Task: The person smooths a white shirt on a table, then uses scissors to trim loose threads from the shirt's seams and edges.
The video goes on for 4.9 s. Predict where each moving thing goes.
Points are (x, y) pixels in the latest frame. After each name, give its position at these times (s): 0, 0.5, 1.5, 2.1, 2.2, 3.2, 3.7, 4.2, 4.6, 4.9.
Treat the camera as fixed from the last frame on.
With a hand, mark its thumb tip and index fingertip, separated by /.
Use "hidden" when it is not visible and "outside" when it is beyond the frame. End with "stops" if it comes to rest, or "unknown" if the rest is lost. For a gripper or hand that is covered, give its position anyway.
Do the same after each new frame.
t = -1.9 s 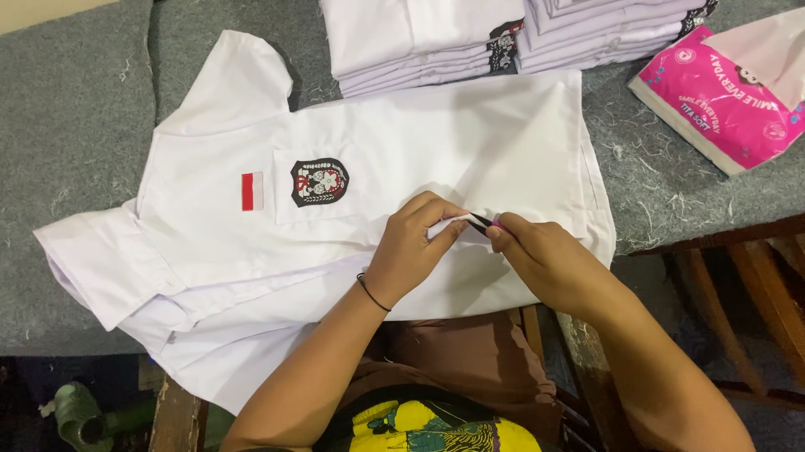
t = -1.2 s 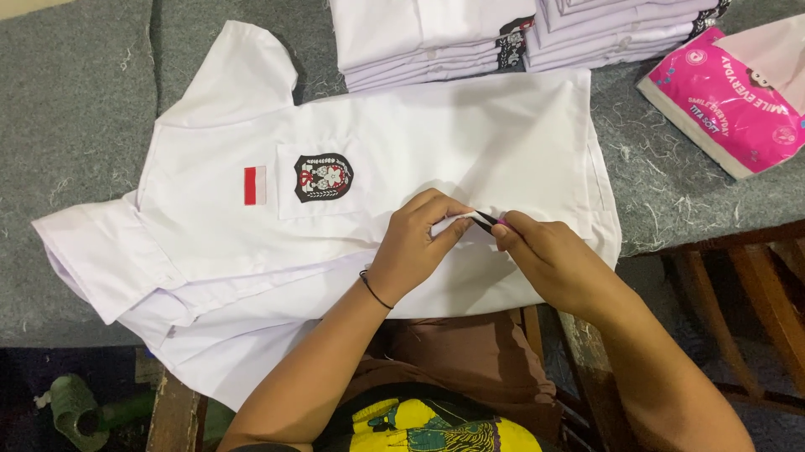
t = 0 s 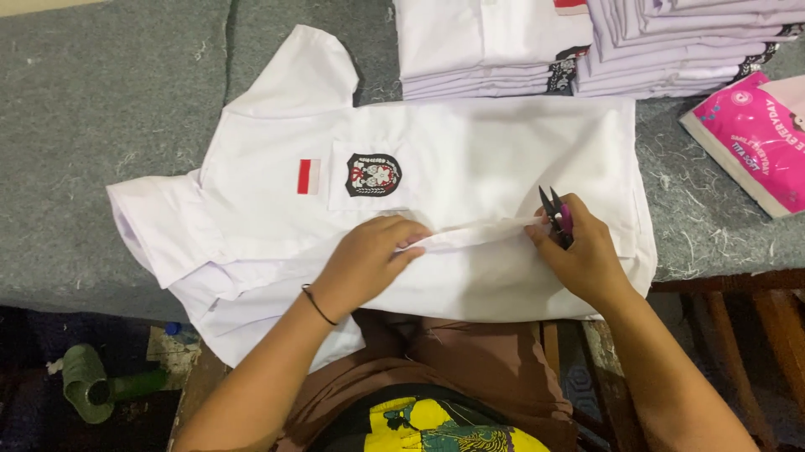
white school shirt with badge and flag patch: (402, 222) (399, 224) (390, 224) (387, 223) stops
black and pink thread snips: (558, 217) (554, 207) (384, 248) stops
left hand: (423, 250)/(427, 232) (368, 249)/(370, 244) (354, 237)/(361, 243) (350, 236)/(359, 242) stops
right hand: (534, 233)/(545, 221) (533, 222)/(543, 213) (385, 248)/(399, 265) (384, 248)/(399, 266) (384, 248)/(398, 267) (385, 246)/(388, 257) (381, 258)/(388, 254) (392, 247)/(394, 260) (389, 245)/(392, 267) (388, 243)/(393, 271)

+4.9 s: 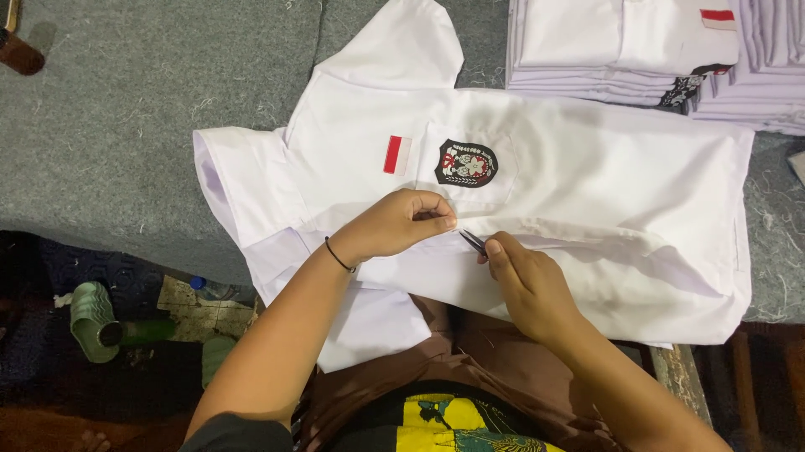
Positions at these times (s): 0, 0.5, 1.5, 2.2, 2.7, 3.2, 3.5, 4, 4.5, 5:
black and pink thread snips: (479, 246) (478, 246) (475, 244) (483, 264) (496, 247) (496, 248) (490, 250) (486, 248) (486, 247) (486, 221)
left hand: (452, 221)/(457, 228) (453, 221)/(458, 229) (450, 222)/(457, 234) (454, 236)/(455, 233) (450, 233)/(454, 226) (455, 239)/(457, 217) (455, 241)/(457, 218) (459, 239)/(458, 224) (461, 250)/(462, 238) (456, 233)/(455, 228)
right hand: (495, 240)/(487, 269) (493, 239)/(483, 265) (491, 241)/(478, 263) (485, 241)/(466, 266) (505, 239)/(478, 252) (475, 255)/(482, 240) (469, 253)/(476, 241) (471, 246)/(471, 242) (469, 246)/(473, 245) (469, 228)/(473, 225)

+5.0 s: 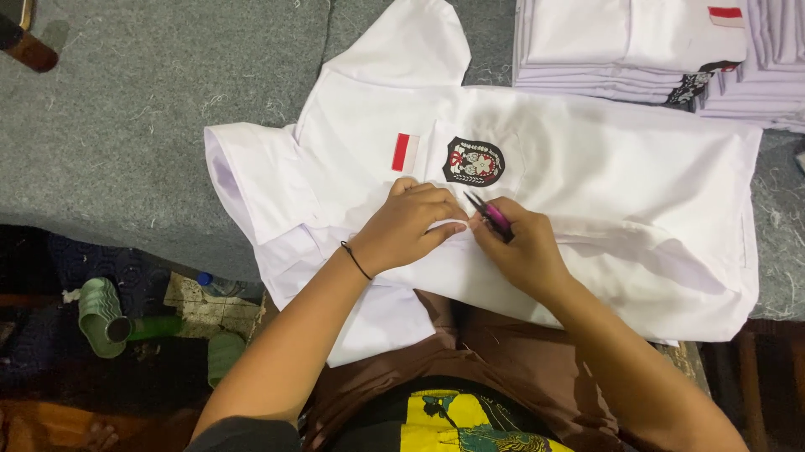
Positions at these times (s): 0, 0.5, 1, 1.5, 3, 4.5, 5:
black and pink thread snips: (493, 217) (493, 227) (490, 229) (487, 229) (509, 228) (489, 234) (489, 234)
right hand: (476, 224)/(480, 222) (493, 233)/(496, 222) (491, 235)/(493, 224) (490, 235)/(492, 226) (499, 232)/(504, 218) (492, 239)/(494, 225) (493, 240)/(495, 226)

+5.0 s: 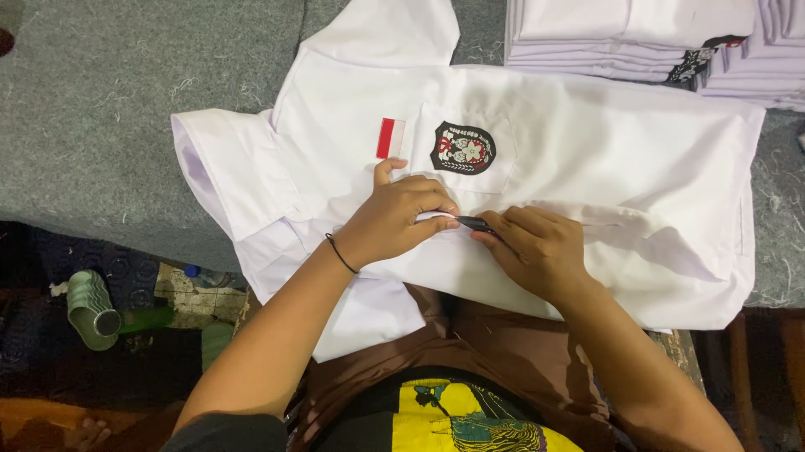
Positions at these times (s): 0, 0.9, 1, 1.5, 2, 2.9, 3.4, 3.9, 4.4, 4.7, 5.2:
black and pink thread snips: (479, 225) (476, 226) (476, 226) (474, 226) (480, 222) (479, 224) (478, 225) (478, 226) (478, 226) (476, 226) (502, 216)
left hand: (457, 223)/(453, 216) (455, 226)/(453, 216) (456, 225)/(454, 216) (456, 226)/(454, 217) (457, 226)/(454, 216) (456, 223)/(455, 216) (456, 225)/(457, 217) (457, 226)/(458, 217) (457, 226)/(458, 217) (458, 228)/(459, 218) (440, 196)/(446, 199)
right hand: (484, 231)/(485, 216) (478, 234)/(482, 216) (478, 234)/(482, 216) (477, 234)/(481, 216) (483, 232)/(485, 211) (485, 233)/(486, 213) (481, 234)/(484, 214) (482, 231)/(484, 217) (480, 234)/(483, 215) (480, 231)/(482, 217) (491, 221)/(496, 201)

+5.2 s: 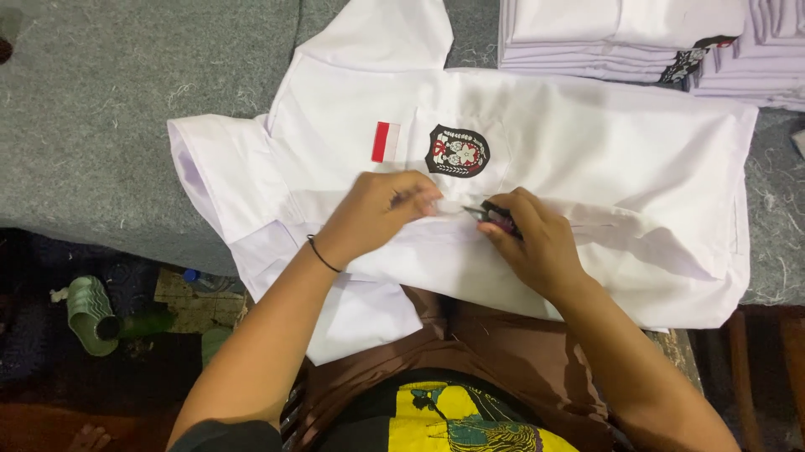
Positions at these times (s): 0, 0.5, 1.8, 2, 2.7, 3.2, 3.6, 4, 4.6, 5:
white school shirt with badge and flag patch: (481, 208) (481, 213) (446, 189) stops
black and pink thread snips: (496, 217) (520, 198) (409, 221) (409, 222) (409, 223) (410, 223) (408, 225) (404, 226) (405, 227) (412, 233)
left hand: (433, 198)/(439, 201) (365, 231)/(371, 217) (371, 198)/(374, 199) (372, 198)/(374, 201) stops
right hand: (484, 222)/(490, 203) (509, 196)/(516, 187) (426, 215)/(405, 231) (426, 214)/(404, 233) (426, 217)/(404, 238) (425, 213)/(403, 234) (425, 218)/(398, 236) (419, 219)/(396, 234) (422, 221)/(398, 238) (425, 218)/(399, 242)

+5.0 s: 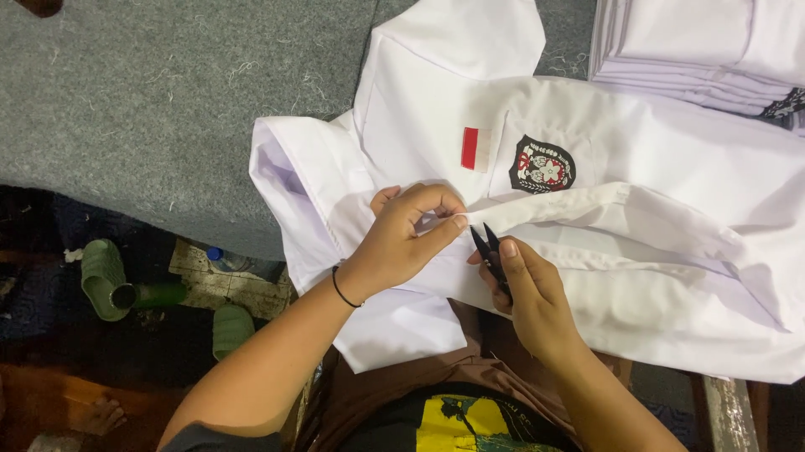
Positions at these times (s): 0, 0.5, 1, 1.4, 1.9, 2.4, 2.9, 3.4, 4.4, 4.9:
black and pink thread snips: (492, 256) (486, 252) (492, 263) (519, 264) (511, 242) (512, 243) (497, 238) (499, 219) (496, 231) (487, 230)
right hand: (511, 243)/(474, 263) (505, 247)/(471, 260) (505, 246)/(475, 264) (539, 247)/(494, 258) (477, 234)/(483, 221) (481, 226)/(483, 234) (481, 226)/(481, 228) (515, 220)/(495, 214) (494, 230)/(494, 221) (488, 232)/(489, 222)

